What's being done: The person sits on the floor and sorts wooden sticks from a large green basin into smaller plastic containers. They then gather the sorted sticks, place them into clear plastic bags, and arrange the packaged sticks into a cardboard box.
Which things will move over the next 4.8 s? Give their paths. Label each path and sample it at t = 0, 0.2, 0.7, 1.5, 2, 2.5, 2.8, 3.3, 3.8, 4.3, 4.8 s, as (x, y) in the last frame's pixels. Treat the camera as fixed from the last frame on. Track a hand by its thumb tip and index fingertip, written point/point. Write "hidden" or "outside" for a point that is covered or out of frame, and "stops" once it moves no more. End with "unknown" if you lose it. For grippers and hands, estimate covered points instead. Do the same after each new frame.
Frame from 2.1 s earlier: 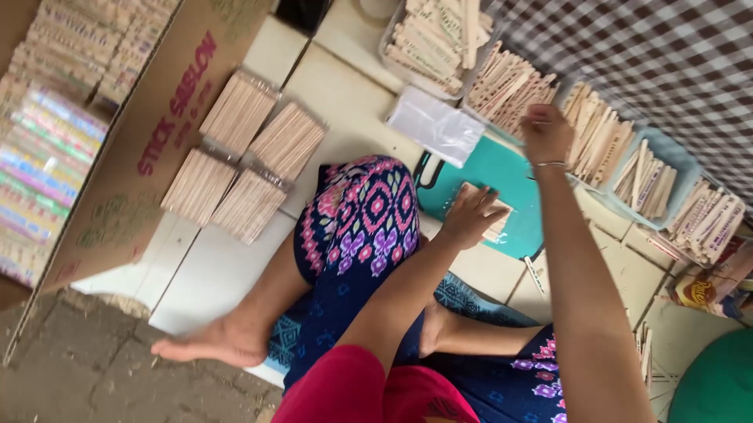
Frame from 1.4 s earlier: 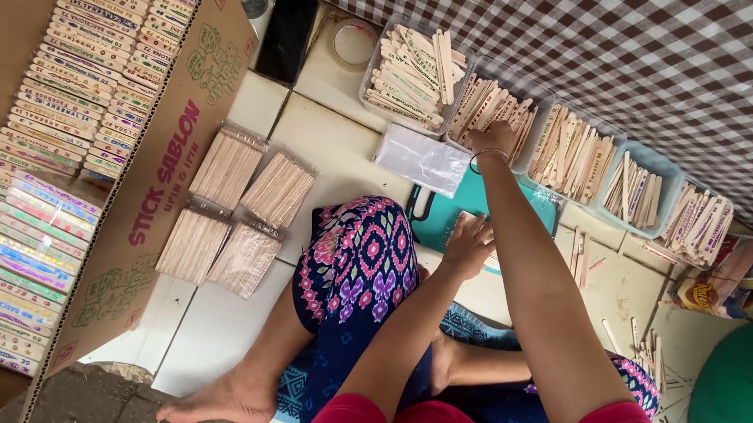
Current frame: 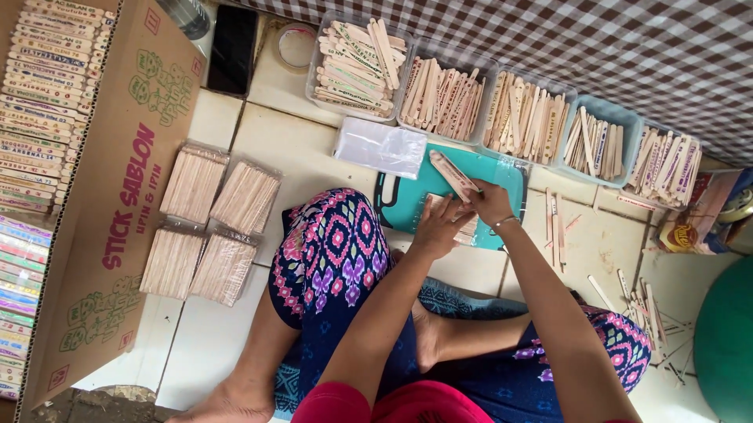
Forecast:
wooden stick with red print: hidden hidden (500, 211) (471, 226) (462, 225) hidden hidden hidden hidden hidden hidden
wooden stick with red print: hidden hidden hidden hidden hidden hidden hidden (475, 166) (477, 222) (490, 215) hidden
left hand: (457, 243)/(473, 214) (455, 236)/(469, 206) (453, 230)/(460, 194) (455, 232)/(463, 197) (460, 222)/(465, 196) (456, 222)/(463, 197) (460, 225)/(464, 204) (460, 220)/(465, 202) (457, 225)/(464, 204) stops
right hand: (467, 188)/(467, 182) (472, 176)/(468, 169) (522, 220)/(522, 215) (477, 233)/(476, 224) (481, 231)/(484, 222) (479, 218)/(483, 209) (465, 174)/(461, 170) (486, 181)/(488, 176) (485, 233)/(485, 226) (501, 223)/(504, 219) (479, 214)/(486, 209)

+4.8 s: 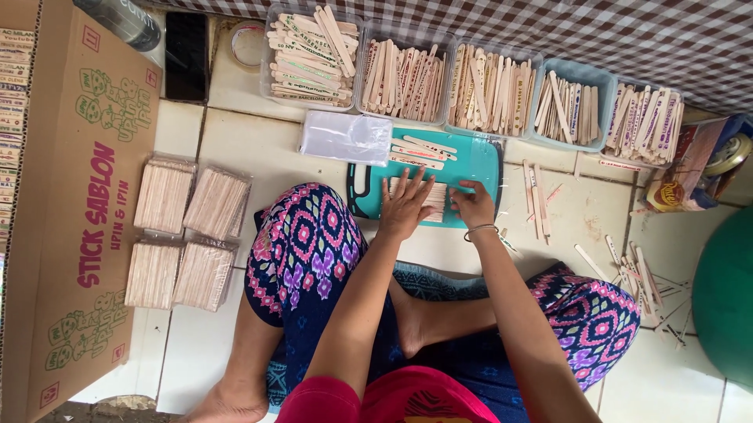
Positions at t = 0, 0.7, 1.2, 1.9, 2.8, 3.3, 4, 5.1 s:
printed wooden stick: hidden hidden hidden hidden hidden (530, 184) (536, 188) (457, 207)
left hand: (436, 207)/(434, 178) (430, 223)/(429, 176) (431, 210)/(429, 195) (428, 200)/(439, 179) (432, 203)/(440, 181) (434, 205)/(441, 181) (432, 203)/(440, 179) (429, 200)/(428, 172)
right hand: (452, 191)/(459, 184) (453, 196)/(464, 184) (461, 207)/(464, 191) (454, 199)/(457, 180) (462, 198)/(461, 188) (526, 208)/(534, 199) (530, 208)/(535, 203) (462, 210)/(454, 205)

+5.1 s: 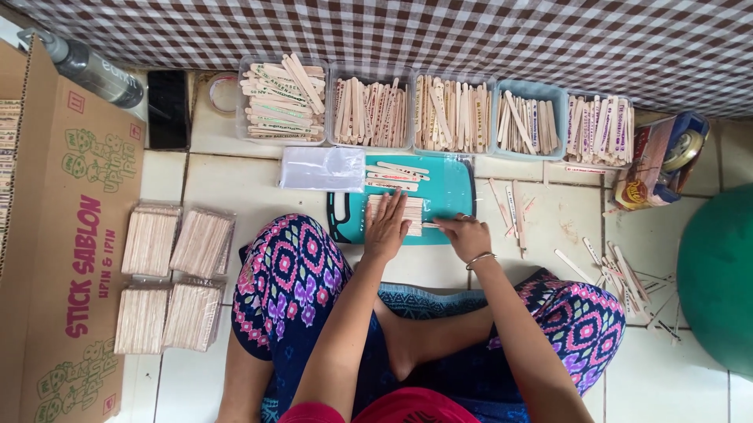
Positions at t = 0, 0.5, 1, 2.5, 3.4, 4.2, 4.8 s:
clear plastic bag of wooden sticks: (394, 215) (393, 216) (395, 218) (409, 222) (436, 296) (411, 225) (405, 226)
printed wooden stick: (438, 224) (443, 222) (423, 230) hidden hidden hidden hidden
pale stick with dark print: hidden hidden hidden hidden hidden (513, 197) (452, 234)
left hand: (409, 220)/(405, 194) (408, 226)/(404, 195) (408, 231)/(407, 201) (423, 250)/(408, 201) (433, 295)/(433, 294) (426, 244)/(428, 245) (413, 229)/(409, 215)
right hand: (443, 227)/(434, 223) (445, 225)/(441, 218) (432, 232)/(430, 231) (427, 235)/(441, 220) (441, 297)/(443, 293) (492, 216)/(494, 207) (459, 240)/(452, 234)

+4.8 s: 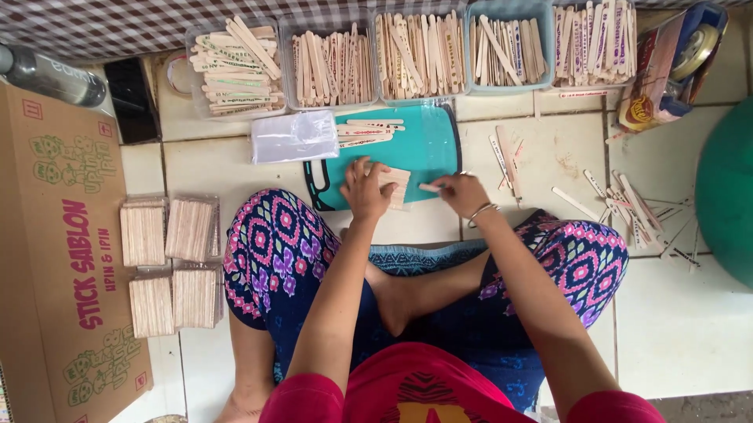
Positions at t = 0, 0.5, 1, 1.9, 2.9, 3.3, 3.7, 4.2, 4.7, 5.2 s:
clear plastic bag of wooden sticks: (384, 186) (381, 182) (381, 184) (376, 208) (383, 231) stops
pale stick with dark print: (433, 187) (424, 186) (412, 185) (465, 173) stops
left hand: (393, 187)/(386, 173) (395, 183)/(385, 160) (396, 186)/(388, 163) (388, 206)/(381, 194) (376, 222)/(369, 218) (379, 218)/(363, 201) (365, 205)/(360, 203) (367, 204)/(367, 198) (369, 210)/(369, 192) (379, 207)/(373, 203)
right hand: (443, 191)/(435, 187) (427, 191)/(424, 187) (420, 183)/(417, 184) (394, 224)/(396, 215) (392, 228)/(396, 220) (392, 217)/(397, 200) (396, 211)/(409, 202) (395, 211)/(405, 199) (396, 219)/(399, 195) (404, 213)/(402, 206)

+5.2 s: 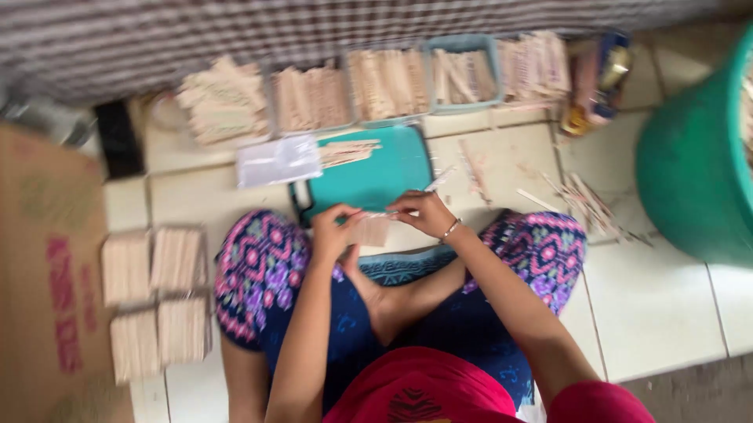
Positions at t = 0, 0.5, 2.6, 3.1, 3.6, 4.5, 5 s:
right hand: (390, 215)/(387, 209) (622, 100)/(622, 103) unknown

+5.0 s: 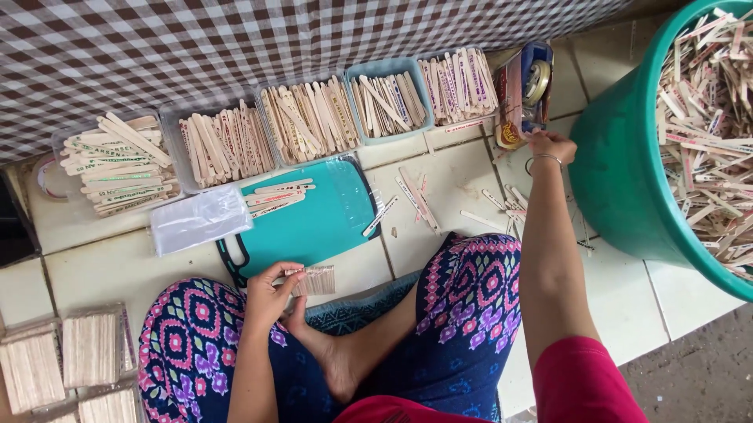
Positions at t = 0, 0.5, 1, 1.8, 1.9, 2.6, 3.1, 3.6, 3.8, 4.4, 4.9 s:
clear plastic bag of wooden sticks: (313, 281) (312, 284) (306, 283) (302, 279) (303, 286) (281, 296) (315, 302) (281, 355) outside outside outside
left hand: (304, 273)/(303, 266) (305, 274)/(304, 265) (300, 272)/(296, 266) (283, 284)/(272, 279) (284, 283)/(272, 277) (267, 328)/(236, 295) outside outside outside outside outside
right hand: (538, 132)/(539, 136) (535, 145)/(537, 150) (361, 234)/(362, 209) (311, 284)/(330, 269) (315, 287)/(333, 276) (322, 286)/(324, 282) (339, 312)/(355, 305) (309, 365)/(321, 360) outside (365, 333)/(366, 324) (354, 350)/(353, 342)

